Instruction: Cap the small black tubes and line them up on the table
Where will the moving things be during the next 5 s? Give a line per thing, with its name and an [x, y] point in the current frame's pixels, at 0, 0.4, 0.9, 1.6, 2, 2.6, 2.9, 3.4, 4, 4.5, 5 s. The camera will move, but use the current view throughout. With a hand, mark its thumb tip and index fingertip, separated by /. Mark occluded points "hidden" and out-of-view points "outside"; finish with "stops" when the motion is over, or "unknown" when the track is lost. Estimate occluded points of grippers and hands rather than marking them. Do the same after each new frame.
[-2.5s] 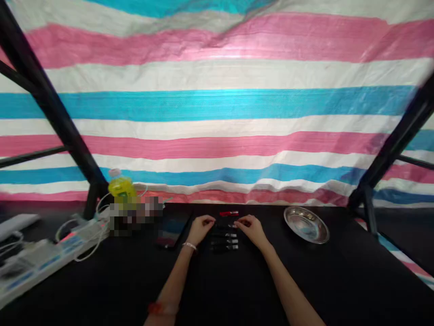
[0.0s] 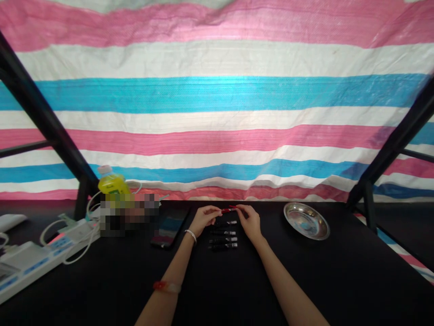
left hand: [222, 211]/[221, 211] [222, 212]/[222, 212] [222, 212]/[221, 212] [223, 213]/[223, 213] [225, 215]/[225, 213] [220, 213]/[223, 205] [222, 215]/[225, 209] [221, 216]/[225, 212] [218, 208]/[215, 205] [215, 204]/[213, 205] [215, 204]/[212, 204]
right hand: [238, 209]/[236, 207] [235, 212]/[231, 210] [234, 212]/[230, 210] [233, 214]/[229, 211] [231, 215]/[228, 212] [241, 206]/[239, 205] [241, 206]/[241, 205] [242, 206]/[241, 205] [240, 207]/[240, 205] [238, 209]/[236, 207] [237, 211]/[235, 208]

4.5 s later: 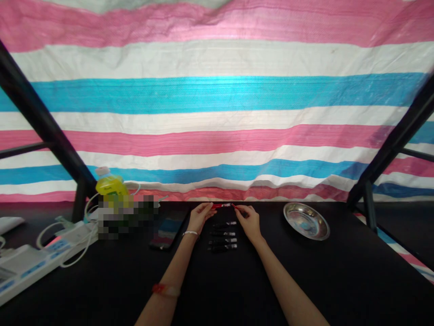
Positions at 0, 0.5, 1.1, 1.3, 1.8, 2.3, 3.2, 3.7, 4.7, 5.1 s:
small red tube: [221, 206] [222, 207] [223, 207] [221, 207] [210, 203] [224, 211] [226, 207] [226, 208] [226, 214] [225, 216]
left hand: [214, 205]/[212, 206] [214, 205]/[212, 205] [215, 206]/[213, 206] [215, 206]/[214, 206] [208, 203]/[212, 203] [220, 210]/[217, 212] [214, 206]/[215, 205] [219, 211]/[219, 206] [223, 217]/[223, 213] [222, 215]/[223, 214]

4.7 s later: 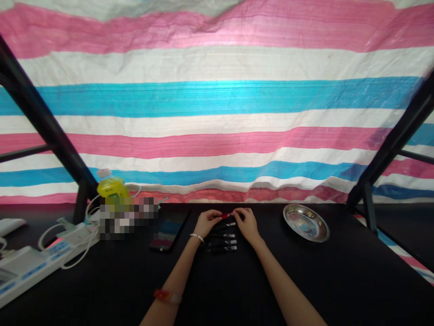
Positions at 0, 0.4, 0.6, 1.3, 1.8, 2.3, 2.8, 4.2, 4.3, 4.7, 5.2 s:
left hand: [223, 218]/[223, 215] [222, 217]/[223, 216] [221, 216]/[222, 215] [217, 211]/[217, 209] [218, 211]/[218, 210] [216, 211]/[217, 207] [212, 214]/[214, 213] [211, 217]/[209, 229] stops
right hand: [235, 212]/[233, 212] [234, 216]/[232, 216] [234, 216]/[232, 217] [186, 286]/[166, 252] [169, 298]/[157, 285] [196, 254]/[184, 236] [245, 225]/[241, 219] [248, 219]/[244, 225] stops

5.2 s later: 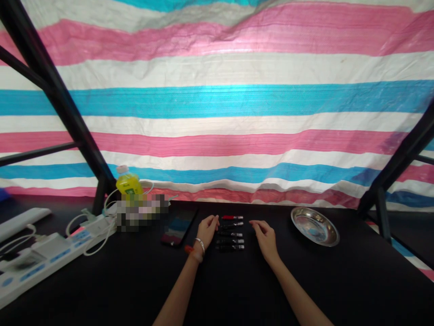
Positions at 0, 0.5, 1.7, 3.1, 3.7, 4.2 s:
small black tube: [232, 247] [232, 247] [237, 247] [242, 235] [248, 240] [244, 252]
left hand: [219, 215]/[218, 226] [219, 215]/[218, 226] [216, 213]/[215, 223] [239, 231]/[239, 233] [239, 240]/[241, 236] [235, 254]/[237, 246]
right hand: [254, 222]/[249, 223] [254, 225]/[248, 223] [233, 250]/[233, 247] [248, 223]/[245, 228] [259, 217]/[259, 223] [262, 217]/[262, 223]

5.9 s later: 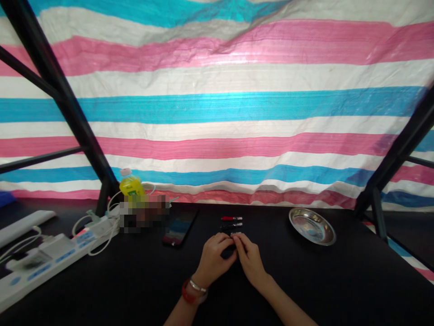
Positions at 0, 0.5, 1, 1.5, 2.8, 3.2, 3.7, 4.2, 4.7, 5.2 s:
left hand: [233, 249]/[238, 245] [238, 257]/[242, 243] [240, 257]/[244, 244] [241, 256]/[245, 244] [241, 246]/[247, 242] [238, 245]/[241, 244] [234, 254]/[234, 250] [231, 252]/[230, 247] [232, 251]/[231, 244] [229, 251]/[229, 243]
right hand: [234, 240]/[229, 238] [238, 237]/[233, 238] [238, 234]/[234, 239] [240, 233]/[236, 237] [242, 233]/[235, 236] [251, 229]/[244, 233] [262, 224]/[258, 224] [251, 234]/[247, 230] [250, 251]/[248, 250] [247, 255]/[243, 254]

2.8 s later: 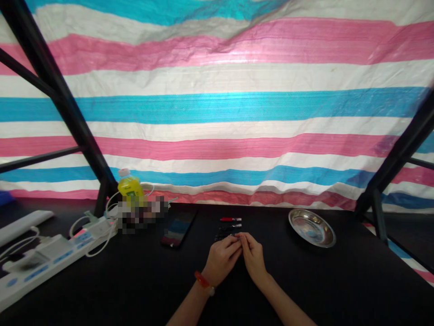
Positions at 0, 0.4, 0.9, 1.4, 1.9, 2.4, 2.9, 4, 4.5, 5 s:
left hand: [240, 247]/[246, 244] [237, 246]/[239, 245] [233, 255]/[233, 252] [230, 254]/[229, 248] [230, 253]/[229, 245] [228, 252]/[227, 244] [229, 253]/[228, 246] [228, 251]/[226, 247] [228, 252]/[226, 247] [226, 247]/[225, 243]
right hand: [241, 234]/[234, 237] [250, 231]/[243, 234] [261, 226]/[257, 225] [249, 235]/[246, 231] [249, 252]/[246, 251] [245, 256]/[242, 256] [244, 256]/[239, 259] [245, 251]/[244, 256] [218, 292]/[212, 288] [227, 263]/[219, 265]

